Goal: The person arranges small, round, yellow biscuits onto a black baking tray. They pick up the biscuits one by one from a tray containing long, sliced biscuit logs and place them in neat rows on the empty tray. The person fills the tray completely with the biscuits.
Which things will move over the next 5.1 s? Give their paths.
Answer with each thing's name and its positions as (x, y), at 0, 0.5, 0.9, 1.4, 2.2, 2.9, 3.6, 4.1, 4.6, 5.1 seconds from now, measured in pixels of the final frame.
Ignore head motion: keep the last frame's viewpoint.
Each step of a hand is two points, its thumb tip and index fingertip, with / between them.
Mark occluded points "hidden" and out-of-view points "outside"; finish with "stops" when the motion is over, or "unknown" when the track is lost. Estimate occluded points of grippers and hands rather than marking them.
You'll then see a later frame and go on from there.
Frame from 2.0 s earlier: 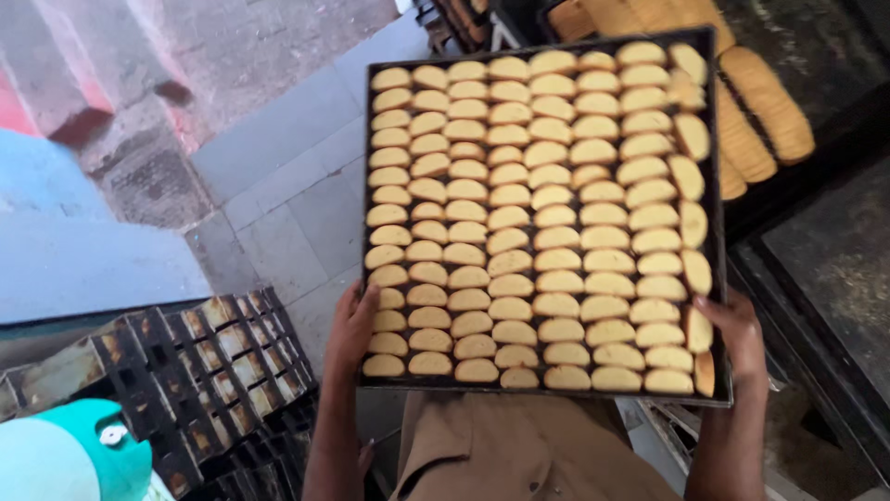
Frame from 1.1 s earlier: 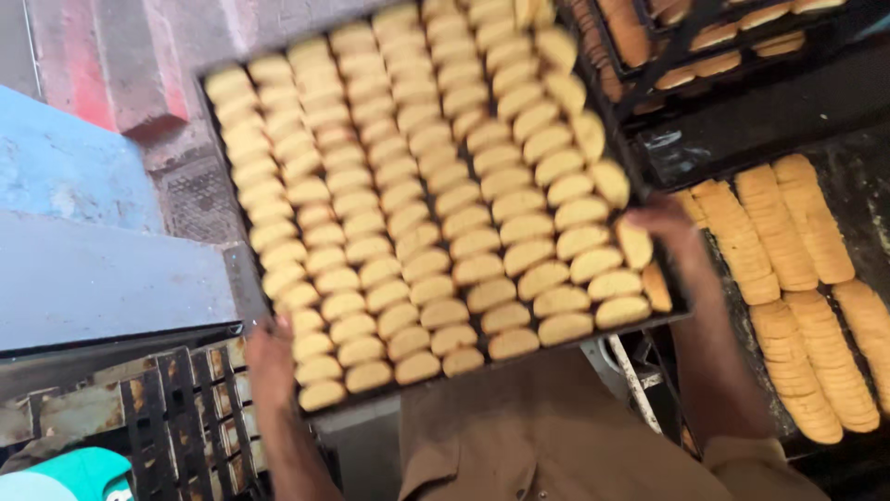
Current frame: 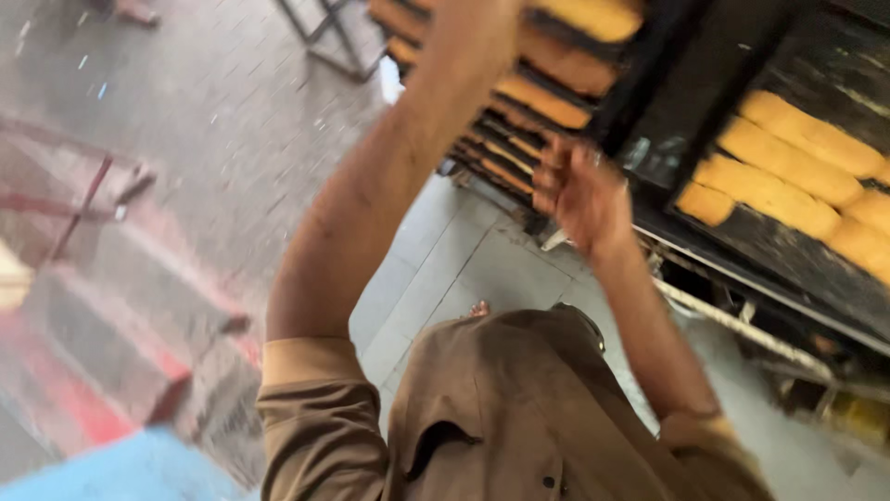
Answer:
bunch of yellow biscuit slices: (705, 203) (705, 203) (632, 224) (810, 364) outside outside outside (882, 343) (883, 335) (884, 328)
left hand: outside (586, 106)/(554, 73) (638, 245)/(612, 214) (784, 375)/(791, 325) outside (844, 401)/(863, 396) (882, 365)/outside (864, 373)/(871, 366) (879, 374)/(880, 363) (884, 351)/(879, 347)
right hand: (583, 151)/(557, 144) (773, 444)/(765, 436) (797, 434)/(790, 423) (787, 422)/(855, 406) outside outside outside (871, 359)/(870, 329) (876, 350)/(866, 323) (874, 342)/(869, 315)

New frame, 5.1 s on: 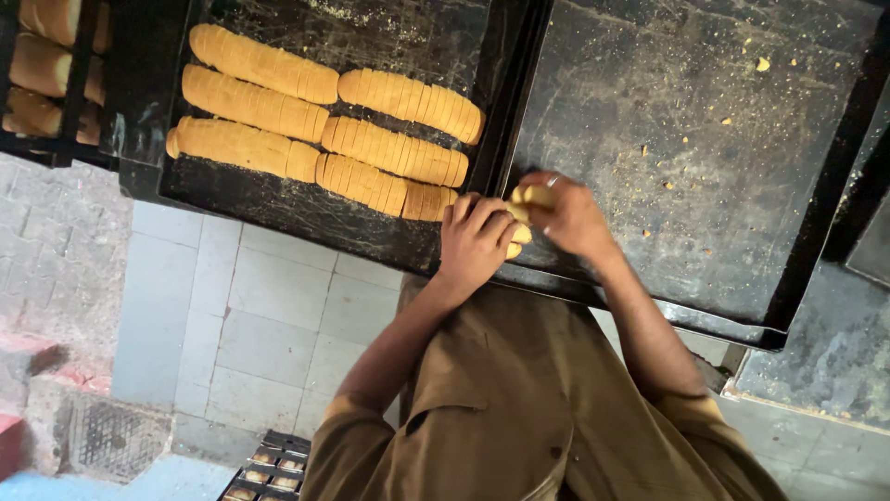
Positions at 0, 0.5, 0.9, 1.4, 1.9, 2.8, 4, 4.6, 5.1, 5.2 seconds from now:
bunch of yellow biscuit slices: (533, 196) (547, 167) (532, 175) (522, 201) stops
bunch of yellow biscuit slices: (428, 203) (437, 202) (423, 209) (421, 240) (425, 248) (515, 219) (569, 81) (560, 65) (536, 107) (536, 107)
bunch of yellow biscuit slices: (387, 193) (387, 193) (387, 193) (387, 193) (387, 193) (387, 193) (387, 193) (387, 193) (396, 209) (397, 215)
left hand: (517, 223)/(510, 219) (455, 221)/(451, 203) (453, 230)/(444, 224) (425, 257)/(409, 220) (428, 270)/(408, 231) (534, 237)/(499, 162) (540, 178)/(537, 158) (405, 227)/(360, 195) (408, 230)/(374, 205) (414, 231)/(378, 207)
right hand: (527, 212)/(526, 183) (545, 186)/(543, 148) (530, 186)/(523, 162) (577, 230)/(559, 200) (555, 276)/(535, 239) (516, 235)/(528, 201) (567, 96)/(570, 68) (573, 73)/(571, 49) (516, 199)/(555, 131) (508, 202)/(559, 123)

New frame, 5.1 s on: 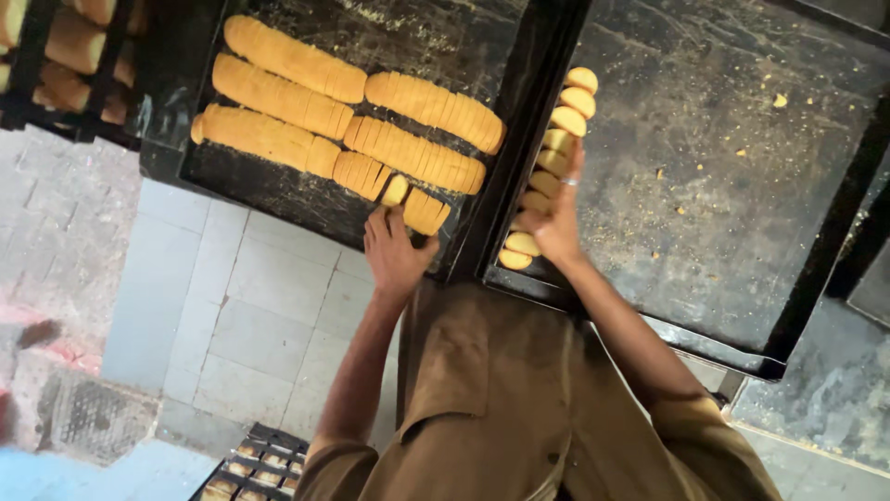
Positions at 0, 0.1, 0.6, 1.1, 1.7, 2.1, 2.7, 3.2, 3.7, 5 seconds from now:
bunch of yellow biscuit slices: (426, 212) (428, 218) (588, 184) (627, 41) outside outside (604, 87) stops
bunch of yellow biscuit slices: (360, 174) (360, 174) (360, 174) (360, 174) (360, 174) (360, 174) (360, 174) (362, 170) (366, 190) (592, 268)
left hand: (431, 233)/(400, 206) (438, 234)/(406, 208) (583, 190)/(554, 151) (604, 130)/(605, 88) (623, 108)/(597, 78) (623, 103)/(597, 78) (622, 104)/(596, 82) (415, 195)/(367, 168) (388, 204)/(334, 186) (553, 268)/(549, 251)
right hand: (540, 212)/(584, 148) (533, 214)/(592, 141) (570, 188)/(595, 164) (611, 65)/(638, 28) (625, 11)/outside outside outside (596, 169)/(603, 157) (553, 248)/(571, 219) (578, 288)/(603, 248)

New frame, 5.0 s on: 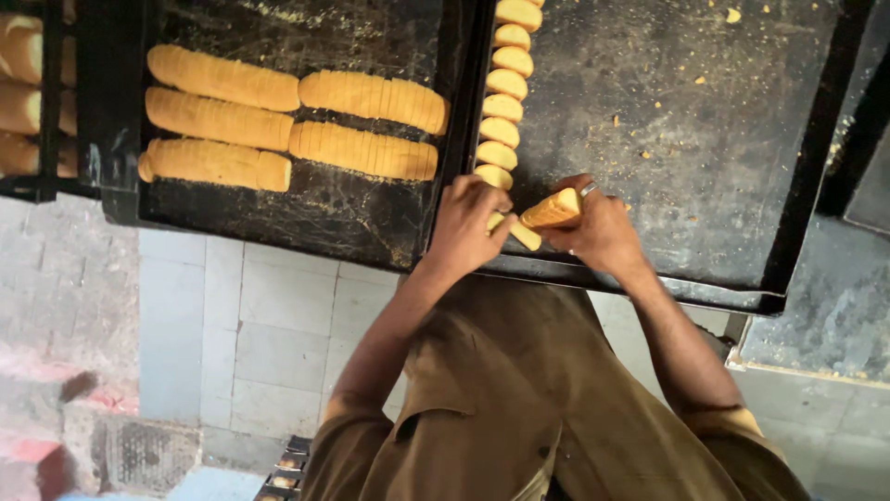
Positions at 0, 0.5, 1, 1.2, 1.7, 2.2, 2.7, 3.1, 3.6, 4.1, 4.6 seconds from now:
bunch of yellow biscuit slices: (551, 210) (548, 179) (541, 164) (535, 168) (548, 129) (546, 102) (497, 188) stops
bunch of yellow biscuit slices: (268, 171) (268, 171) (268, 171) (268, 171) (268, 171) (268, 171) (268, 171) (273, 158) (296, 173) (514, 143) (564, 70)
left hand: (513, 218)/(504, 201) (515, 228)/(509, 227) (515, 207)/(513, 204) (521, 195)/(518, 190) (519, 192)/(515, 186) (520, 191)/(517, 182) (320, 175)/(257, 165) (308, 174)/(245, 167) (325, 179)/(270, 170) (529, 164)/(480, 98) (537, 123)/(530, 95)
right hand: (544, 234)/(562, 189) (546, 205)/(558, 163) (547, 184)/(548, 151) (546, 184)/(543, 151) (558, 152)/(556, 119) (561, 118)/(565, 87) (552, 162)/(564, 124) (495, 197)/(502, 146) (446, 237)/(441, 186) (511, 173)/(521, 127) (566, 84)/(580, 44)

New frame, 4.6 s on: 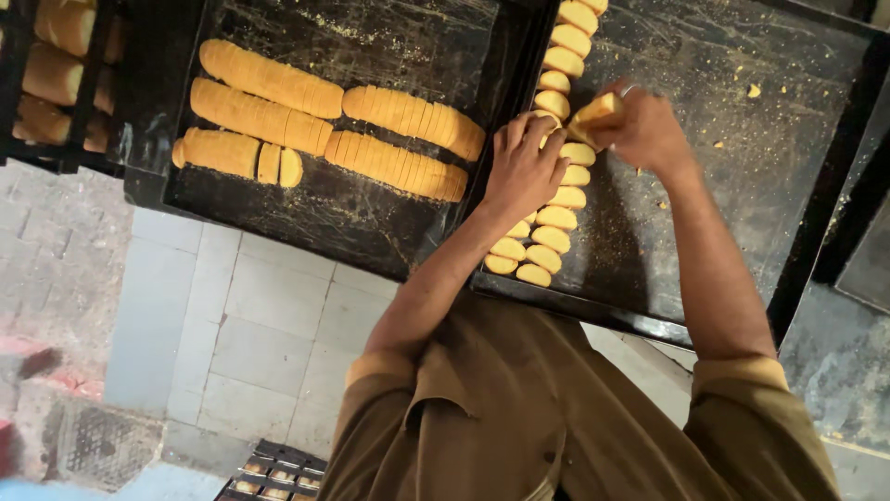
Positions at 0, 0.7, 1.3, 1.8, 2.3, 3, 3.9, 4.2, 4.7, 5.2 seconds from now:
bunch of yellow biscuit slices: (595, 116) (600, 82) (610, 64) (605, 46) (607, 53) (586, 89) stops
bunch of yellow biscuit slices: (280, 166) (280, 166) (280, 166) (280, 166) (280, 166) (259, 173) (559, 135) (628, 2) (621, 12) (620, 3)
left hand: (565, 161)/(561, 135) (576, 179)/(568, 144) (576, 177)/(563, 144) (572, 173)/(561, 147) (561, 162)/(557, 155) (284, 179)/(239, 170) (570, 155)/(534, 95) (573, 148)/(549, 87) (578, 146)/(557, 99) (576, 140)/(550, 99)
right hand: (594, 128)/(610, 94) (598, 95)/(608, 70) (605, 80)/(612, 57) (610, 58)/(617, 30) (618, 47)/(622, 29) (508, 227)/(516, 208) (564, 156)/(583, 108) (626, 21)/outside (618, 26)/outside (619, 18)/outside

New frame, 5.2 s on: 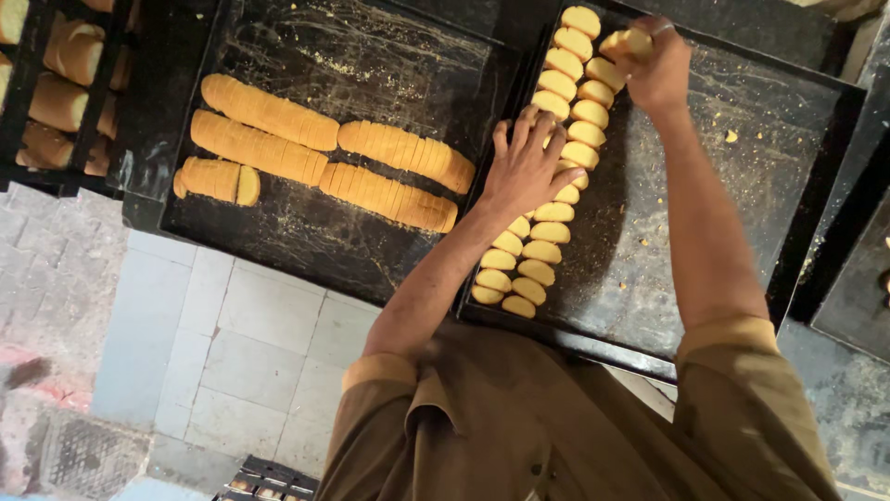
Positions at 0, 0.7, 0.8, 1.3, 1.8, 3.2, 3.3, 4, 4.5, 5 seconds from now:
bunch of yellow biscuit slices: (626, 45) (673, 46) (644, 102) (554, 314) hidden (576, 319) stops
bunch of yellow biscuit slices: (217, 180) (217, 180) (217, 180) (217, 180) (243, 176) (589, 282) (632, 299) (651, 289) (657, 264) (624, 252)
left hand: (581, 172)/(557, 132) (581, 171)/(558, 133) (579, 170)/(558, 132) (564, 258)/(565, 240) (307, 182)/(235, 167) (596, 312)/(584, 265) (627, 317)/(600, 285) (591, 303)/(606, 275) (603, 289)/(611, 271) (583, 288)/(593, 275)
right hand: (624, 58)/(638, 31) (651, 58)/(671, 34) (643, 119)/(653, 99) (570, 319)/(564, 299) (556, 293)/(558, 284) (582, 307)/(591, 276) (609, 311)/(629, 281) (622, 294)/(658, 271) (633, 273)/(668, 242) (611, 270)/(631, 233)

